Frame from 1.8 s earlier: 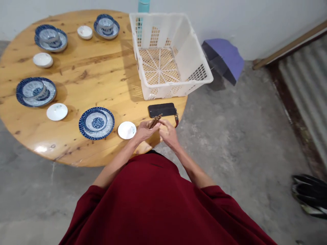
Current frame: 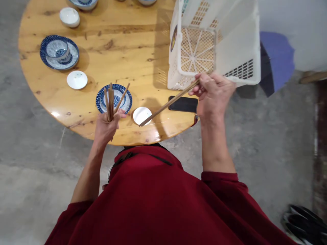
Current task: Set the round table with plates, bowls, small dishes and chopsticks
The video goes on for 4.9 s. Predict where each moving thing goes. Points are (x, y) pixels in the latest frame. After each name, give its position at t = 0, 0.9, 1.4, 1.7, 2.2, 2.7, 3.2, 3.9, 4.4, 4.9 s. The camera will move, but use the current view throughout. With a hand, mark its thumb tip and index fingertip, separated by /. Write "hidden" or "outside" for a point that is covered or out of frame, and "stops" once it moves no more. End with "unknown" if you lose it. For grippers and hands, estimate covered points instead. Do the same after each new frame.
bundle of wooden chopsticks: (110, 111) (131, 139) (131, 138) (130, 138) (127, 137) (129, 136) (130, 135) (122, 132) (114, 135) (111, 135)
pair of wooden chopsticks: (174, 99) (143, 115) stops
left hand: (125, 111)/(127, 117) (140, 136)/(139, 141) (141, 135)/(140, 141) (140, 134)/(140, 139) (137, 132)/(137, 139) (139, 132)/(140, 137) (140, 131)/(142, 135) (131, 128)/(133, 135) (122, 132)/(124, 138) (119, 132)/(121, 138)
right hand: (200, 74)/(193, 81) (142, 95)/(147, 97) (140, 96)/(144, 98) (140, 94)/(145, 98) (144, 96)/(148, 100) (141, 97)/(145, 101) (140, 96)/(146, 99) (153, 106)/(156, 112) (146, 116)/(149, 121) (145, 117)/(148, 121)

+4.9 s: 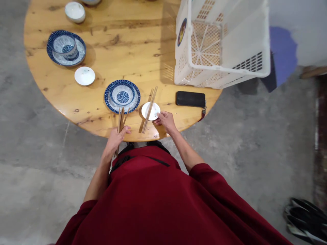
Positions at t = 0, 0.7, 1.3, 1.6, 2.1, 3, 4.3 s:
bundle of wooden chopsticks: (120, 130) (125, 133) (147, 169) (147, 192) (100, 192) outside (46, 86)
pair of wooden chopsticks: hidden hidden hidden hidden (112, 181) (54, 118) (72, 72)
left hand: (129, 126)/(130, 133) (134, 132)/(132, 140) (160, 171)/(153, 180) (163, 192)/(155, 191) (116, 194)/(116, 188) outside/(28, 118) (50, 88)/(59, 99)
right hand: (154, 111)/(156, 116) (146, 141)/(145, 142) (162, 171)/(155, 161) (159, 191)/(152, 180) (108, 190)/(113, 181) (47, 116)/(53, 110) (76, 61)/(82, 69)

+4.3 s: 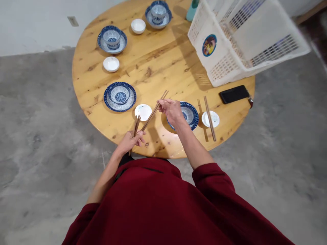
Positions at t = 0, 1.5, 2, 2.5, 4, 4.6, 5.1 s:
bundle of wooden chopsticks: (135, 131) (127, 128) (128, 129) (128, 128) (108, 134) (124, 141) (97, 138)
pair of wooden chopsticks: (154, 111) (143, 113) (143, 112) (143, 111) (142, 114) stops
left hand: (145, 132)/(144, 138) (136, 126)/(134, 133) (136, 128)/(136, 131) (136, 127)/(135, 131) (119, 132)/(122, 144) (131, 139)/(130, 147) (108, 137)/(108, 147)
right hand: (156, 101)/(158, 105) (146, 99)/(149, 103) (147, 101)/(148, 103) (146, 101)/(148, 103) (106, 123)/(108, 125) (122, 139)/(121, 136) (90, 133)/(94, 131)

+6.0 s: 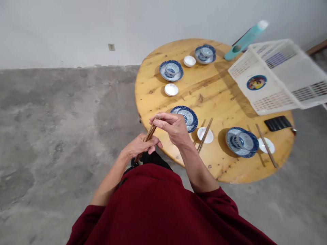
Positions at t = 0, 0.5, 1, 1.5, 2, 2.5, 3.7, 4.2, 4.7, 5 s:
bundle of wooden chopsticks: (146, 140) (144, 100) (141, 96) (136, 83) (138, 77) (144, 75) (141, 75) (141, 70) (147, 72) (154, 74)
pair of wooden chopsticks: hidden hidden (192, 56) (185, 55) (166, 68) (168, 65) (159, 70) (158, 65) (165, 62) (164, 56)
left hand: (161, 139)/(160, 149) (152, 107)/(149, 116) (147, 98)/(143, 106) (138, 85)/(136, 92) (138, 79)/(136, 85) (144, 76)/(142, 84) (141, 76)/(137, 83) (140, 73)/(136, 80) (146, 75)/(143, 83) (152, 75)/(154, 85)
right hand: (153, 122)/(152, 123) (152, 78)/(152, 86) (212, 40)/(207, 47) (202, 43)/(199, 51) (174, 61)/(174, 67) (177, 60)/(175, 65) (174, 55)/(172, 63) (174, 50)/(171, 61) (172, 40)/(171, 52) (174, 46)/(172, 57)

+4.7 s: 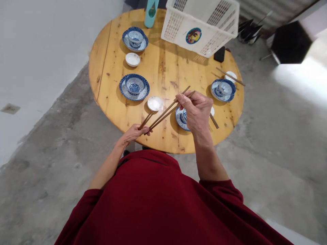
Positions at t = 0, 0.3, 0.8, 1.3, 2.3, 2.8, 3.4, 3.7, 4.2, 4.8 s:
bundle of wooden chopsticks: (144, 123) (147, 117) (140, 105) (148, 115) (145, 120) (148, 121) (145, 134) (147, 124) (149, 113) (148, 113)
pair of wooden chopsticks: (170, 110) (173, 110) (178, 114) (175, 117) (161, 118) (166, 112) (159, 119) (158, 111) (157, 101) (156, 102)
left hand: (150, 129)/(150, 135) (153, 122)/(156, 124) (147, 102)/(154, 104) (155, 117)/(159, 115) (152, 119)/(154, 119) (151, 123)/(152, 124) (150, 137)/(148, 143) (153, 126)/(150, 133) (151, 116)/(150, 123) (150, 116)/(149, 121)
right hand: (177, 95)/(178, 102) (182, 97)/(182, 104) (188, 103)/(189, 111) (183, 106)/(184, 112) (167, 111)/(167, 115) (173, 103)/(173, 110) (162, 108)/(163, 110) (158, 100)/(161, 102) (159, 90)/(162, 93) (158, 90)/(161, 93)

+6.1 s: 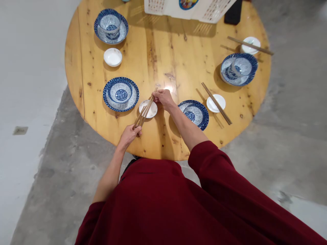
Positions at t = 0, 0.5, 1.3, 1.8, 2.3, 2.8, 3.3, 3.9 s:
bundle of wooden chopsticks: (138, 121) (139, 121) (140, 122) (140, 122) (140, 121) (140, 122) (126, 128) (81, 147)
left hand: (142, 127)/(140, 132) (142, 125)/(141, 132) (142, 128)/(140, 133) (141, 126)/(141, 131) (141, 126)/(141, 131) (141, 125)/(140, 132) (128, 131)/(130, 139) (91, 153)/(98, 160)
right hand: (151, 94)/(154, 96) (151, 91)/(154, 96) (152, 94)/(153, 97) (152, 93)/(154, 97) (152, 93)/(154, 97) (153, 93)/(155, 97) (162, 96)/(159, 97) (73, 145)/(79, 147)

